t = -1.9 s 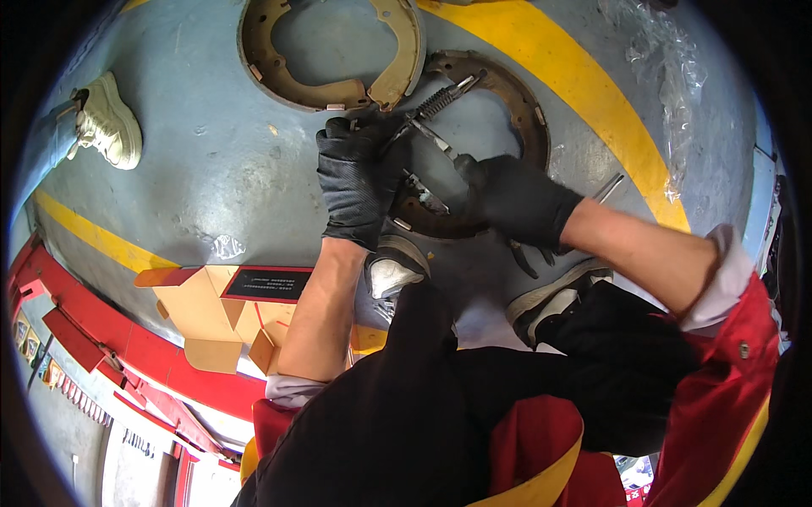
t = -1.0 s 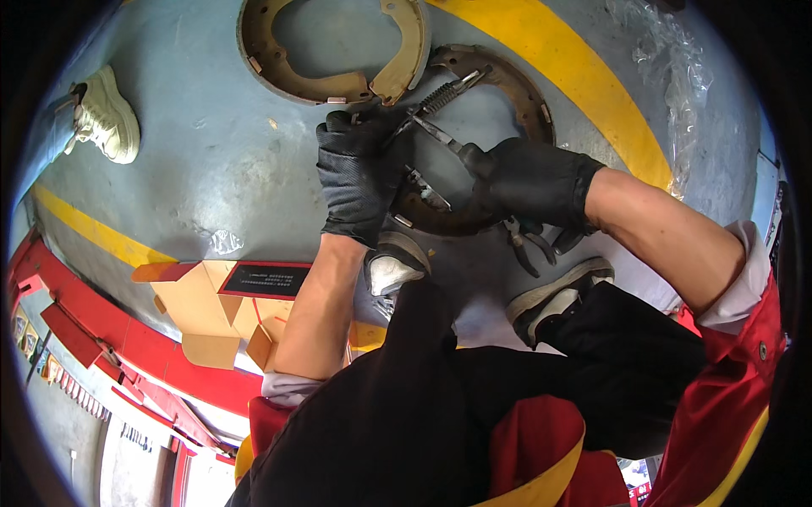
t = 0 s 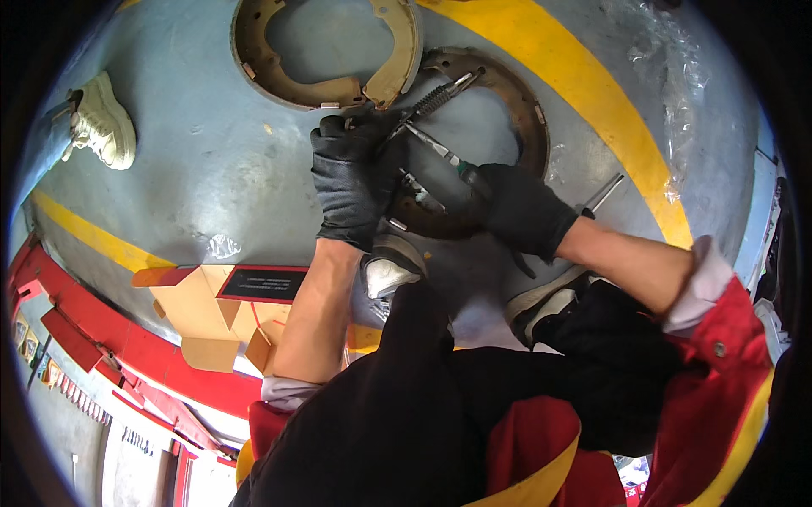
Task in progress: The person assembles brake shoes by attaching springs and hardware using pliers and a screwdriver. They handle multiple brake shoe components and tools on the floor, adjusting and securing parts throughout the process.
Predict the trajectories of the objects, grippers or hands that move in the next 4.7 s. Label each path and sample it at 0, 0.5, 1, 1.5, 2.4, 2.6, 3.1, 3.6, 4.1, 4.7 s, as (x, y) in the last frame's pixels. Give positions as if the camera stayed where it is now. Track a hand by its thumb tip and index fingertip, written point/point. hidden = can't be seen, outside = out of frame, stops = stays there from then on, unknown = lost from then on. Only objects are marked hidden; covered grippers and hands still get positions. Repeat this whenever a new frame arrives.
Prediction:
right hand: (464, 198)/(465, 191) (456, 191)/(476, 200) (461, 200)/(471, 195) (460, 204)/(470, 189) (460, 215)/(473, 184) (457, 201)/(463, 181) (463, 201)/(456, 175) (460, 211)/(462, 190) (466, 210)/(451, 185) (465, 205)/(463, 178)

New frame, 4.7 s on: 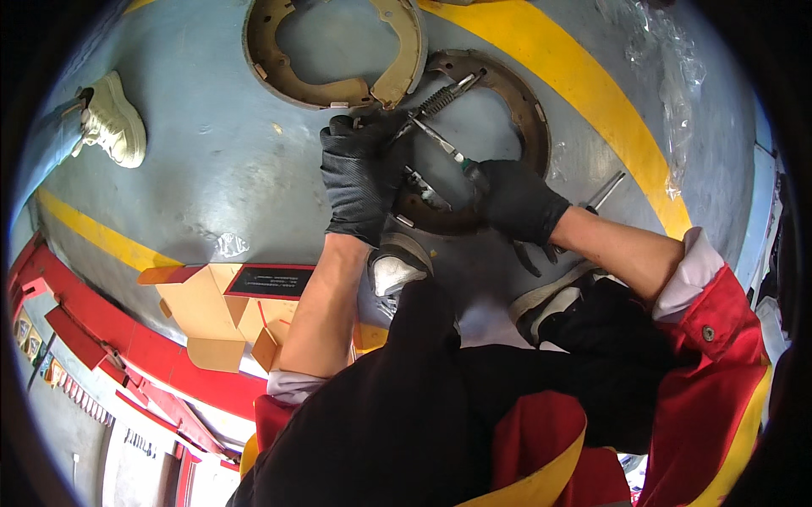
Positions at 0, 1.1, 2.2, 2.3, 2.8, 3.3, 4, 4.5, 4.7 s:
right hand: (470, 203)/(467, 177) (459, 210)/(478, 190) (462, 213)/(480, 180) (462, 213)/(480, 180) (467, 211)/(468, 184) (469, 215)/(458, 198) (466, 204)/(462, 194) (461, 200)/(472, 190) (467, 210)/(476, 194)

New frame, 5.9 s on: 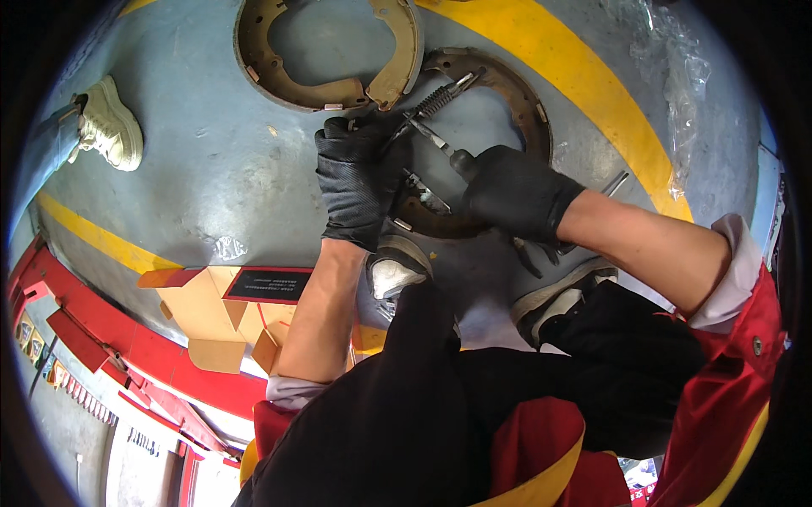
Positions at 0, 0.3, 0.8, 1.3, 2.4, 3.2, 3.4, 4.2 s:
right hand: (471, 215)/(472, 206) (468, 201)/(467, 182) (477, 206)/(473, 191) (481, 198)/(479, 183) (469, 219)/(480, 184) (470, 206)/(467, 193) (484, 207)/(481, 194) (462, 216)/(483, 187)

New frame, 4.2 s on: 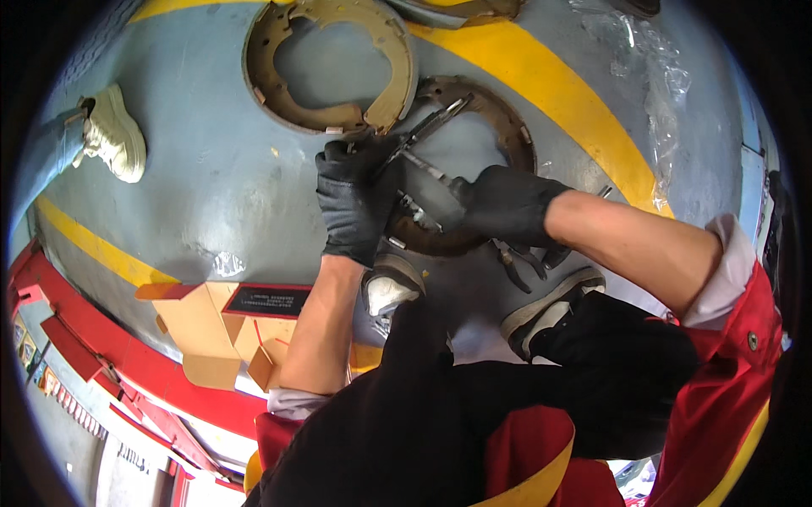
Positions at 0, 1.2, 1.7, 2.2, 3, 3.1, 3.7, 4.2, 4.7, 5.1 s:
green-handled needle-nose pliers: (443, 179) (442, 169) (444, 169) (443, 175) (430, 165) (438, 171) (438, 175) (438, 174) (437, 167) (439, 174)
right hand: (452, 233)/(471, 206) (458, 230)/(464, 195) (460, 224)/(465, 198) (459, 221)/(455, 205) (466, 231)/(459, 223) (463, 228)/(455, 219) (452, 228)/(458, 213) (455, 234)/(461, 214) (450, 233)/(470, 212) (453, 228)/(466, 224)

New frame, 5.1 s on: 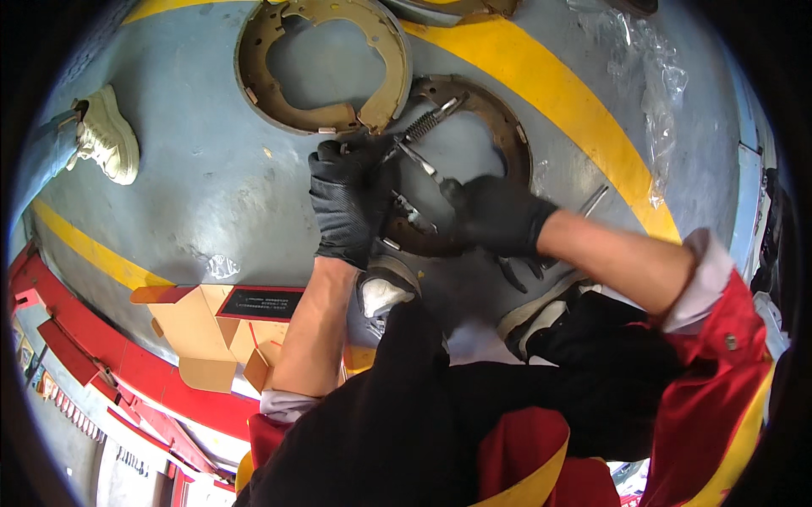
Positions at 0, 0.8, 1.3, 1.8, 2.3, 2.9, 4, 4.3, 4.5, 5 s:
right hand: (449, 229)/(463, 226) (451, 235)/(461, 218) (464, 228)/(462, 218) (475, 219)/(476, 205) (474, 216)/(470, 199) (460, 229)/(466, 207) (476, 215)/(476, 201) (463, 223)/(466, 201) (458, 231)/(467, 206) (442, 232)/(458, 209)

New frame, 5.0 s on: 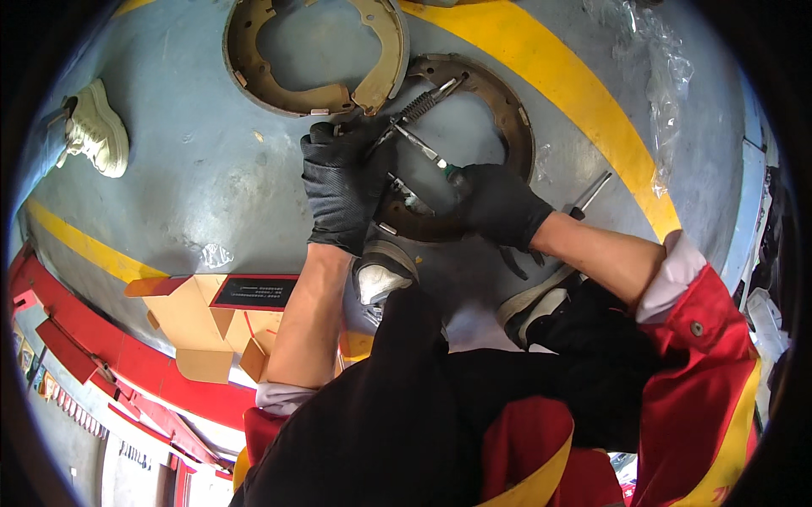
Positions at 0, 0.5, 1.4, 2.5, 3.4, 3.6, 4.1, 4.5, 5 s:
green-handled needle-nose pliers: (438, 158) (442, 158) (435, 152) (430, 148) (427, 145) (430, 149) (437, 148) (434, 149) (439, 155)
right hand: (441, 215)/(457, 191) (451, 202)/(464, 193) (462, 205)/(461, 191) (464, 200)/(464, 185) (467, 209)/(467, 199) (461, 212)/(460, 194) (461, 203)/(465, 183) (462, 208)/(468, 195) (466, 207)/(477, 196)

